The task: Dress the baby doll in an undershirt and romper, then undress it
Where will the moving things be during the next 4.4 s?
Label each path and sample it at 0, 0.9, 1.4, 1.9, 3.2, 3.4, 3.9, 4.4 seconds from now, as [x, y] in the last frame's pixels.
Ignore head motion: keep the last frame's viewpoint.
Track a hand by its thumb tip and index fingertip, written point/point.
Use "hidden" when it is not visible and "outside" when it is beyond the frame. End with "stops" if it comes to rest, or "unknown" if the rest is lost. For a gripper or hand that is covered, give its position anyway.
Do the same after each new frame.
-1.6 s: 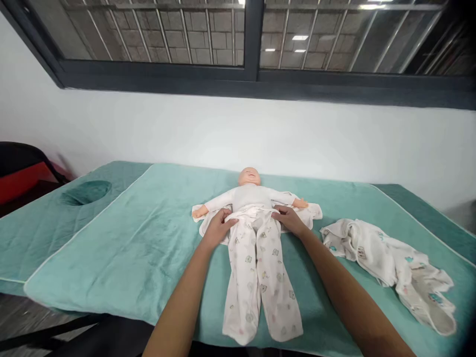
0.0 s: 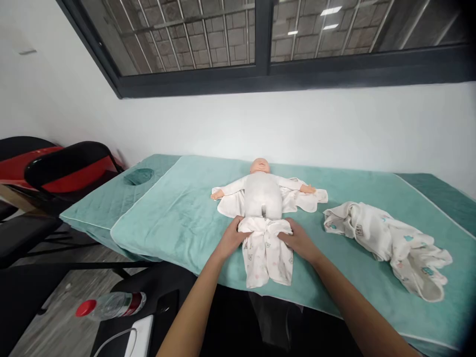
baby doll with white cloth body: [262, 194] [262, 194] [262, 194] [262, 194] [245, 183] [213, 179] [200, 181] [200, 181]
white baby pants with pale floral print: [266, 248] [271, 267] [278, 318] hidden [224, 224] [224, 224] [224, 224] [267, 221]
cream-white baby undershirt: [296, 199] [296, 199] [296, 199] [296, 199] [296, 199] [296, 199] [296, 199] [265, 201]
left hand: [251, 233]/[249, 227] [257, 269]/[263, 243] [257, 310]/[289, 285] [245, 159]/[217, 109] [235, 182]/[244, 189] [204, 180]/[210, 186] [189, 196]/[190, 187] [255, 201]/[258, 185]
right hand: [279, 235]/[281, 230] [278, 271]/[281, 271] outside/[315, 320] [326, 71]/[293, 114] [245, 156]/[246, 161] [219, 157]/[220, 156] [242, 164]/[249, 172] [259, 194]/[270, 197]

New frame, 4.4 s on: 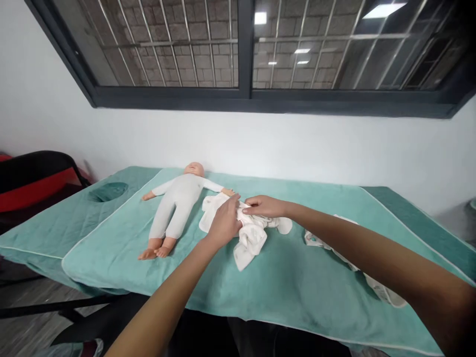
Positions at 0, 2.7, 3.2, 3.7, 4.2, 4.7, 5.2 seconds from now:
white baby pants with pale floral print: [250, 241] hidden [123, 339] stops
white baby undershirt with teal print: hidden [391, 232] [293, 256] [329, 345] [286, 281] [291, 289] [280, 286]
left hand: [238, 219]/[242, 202] outside/[296, 340] [284, 279]/[278, 263] [347, 346]/outside [227, 281]/[244, 261] [238, 273]/[248, 252] [231, 246]/[227, 246]
right hand: [242, 212]/[253, 214] [440, 185]/[421, 189] [337, 308]/[320, 301] [342, 304]/[345, 288] [358, 251]/[328, 238] [376, 254]/[350, 245] [341, 253]/[356, 265]

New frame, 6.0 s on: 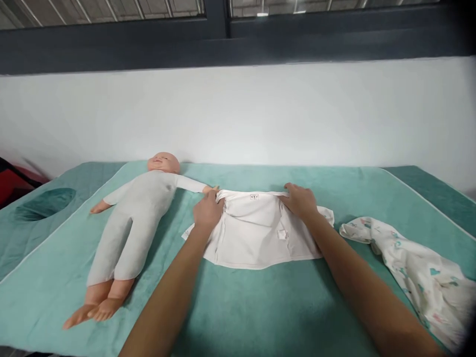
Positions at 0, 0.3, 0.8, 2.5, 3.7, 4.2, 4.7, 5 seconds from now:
white baby undershirt with teal print: [257, 230] [259, 230] [264, 228] [260, 230] [264, 242] [260, 239] [256, 239] [254, 238]
left hand: [222, 199]/[216, 197] [231, 229]/[231, 221] [288, 263]/[294, 244] unknown
right hand: [282, 197]/[287, 192] [310, 202]/[317, 203] [331, 197]/[330, 198] [255, 279]/[258, 269] [309, 226]/[313, 232] [304, 214]/[306, 217] [298, 214]/[292, 205] [273, 238]/[275, 215]

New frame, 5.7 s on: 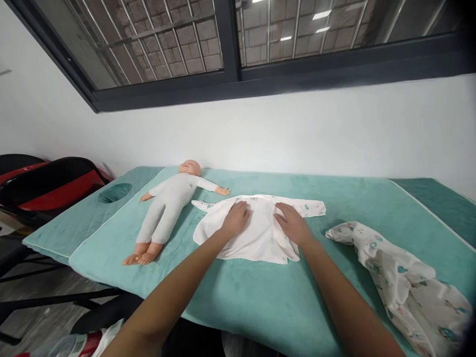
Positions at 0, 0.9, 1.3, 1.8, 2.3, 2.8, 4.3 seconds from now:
left hand: [249, 211]/[250, 207] [245, 202]/[247, 194] [244, 201]/[246, 193] [243, 201]/[246, 197] [242, 201]/[246, 195] [244, 215]/[248, 208] [218, 252]/[217, 255]
right hand: [275, 215]/[271, 207] [254, 206]/[260, 195] [255, 205]/[261, 193] [254, 205]/[260, 196] [254, 205]/[260, 194] [254, 205]/[259, 195] [235, 223]/[236, 211]

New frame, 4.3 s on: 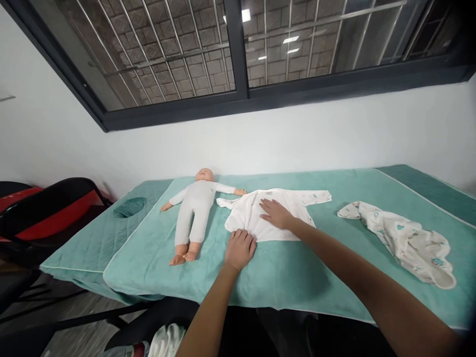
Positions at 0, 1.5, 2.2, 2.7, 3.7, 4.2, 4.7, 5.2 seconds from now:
baby doll with white cloth body: [198, 202] [198, 202] [198, 202] [192, 205] [281, 215] [281, 220] [286, 219] [289, 216]
white baby undershirt with teal print: [268, 215] [268, 215] [268, 215] [268, 215] [268, 215] [256, 225] [257, 226] [255, 220]
left hand: [254, 240]/[252, 243] [248, 237]/[248, 242] [179, 217]/[178, 217] [183, 213]/[190, 215] [275, 229]/[274, 221] [247, 198]/[243, 199] [239, 196]/[239, 199] [236, 194]/[236, 196]
right hand: [261, 215]/[258, 206] [279, 255]/[271, 242] [224, 189]/[228, 183] unknown

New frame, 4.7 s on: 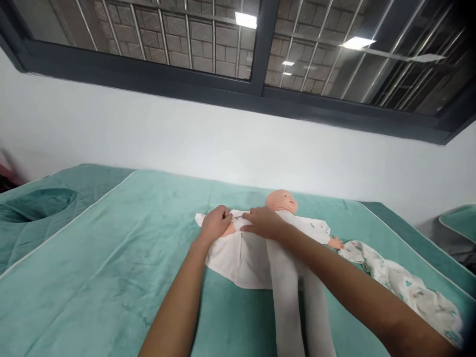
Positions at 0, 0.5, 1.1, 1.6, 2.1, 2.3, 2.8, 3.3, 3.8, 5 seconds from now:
baby doll with white cloth body: [290, 260] [292, 253] [280, 252] [281, 251] [283, 250] [284, 250] [300, 252] [293, 238] [279, 240] [296, 249]
white baby undershirt with teal print: [242, 255] [241, 246] [245, 248] [239, 242] [249, 239] [290, 248] [291, 252] [295, 256] [280, 254] [277, 233]
left hand: [229, 215]/[228, 219] [226, 213]/[226, 215] [238, 214]/[232, 214] [217, 239]/[214, 243] [255, 205]/[248, 215] [302, 228]/[289, 234] [279, 224]/[268, 214] [299, 220]/[307, 204] [292, 219]/[295, 220] [273, 213]/[274, 210]
right hand: [242, 230]/[246, 221] [251, 216]/[256, 213] [291, 218]/[295, 232] unknown

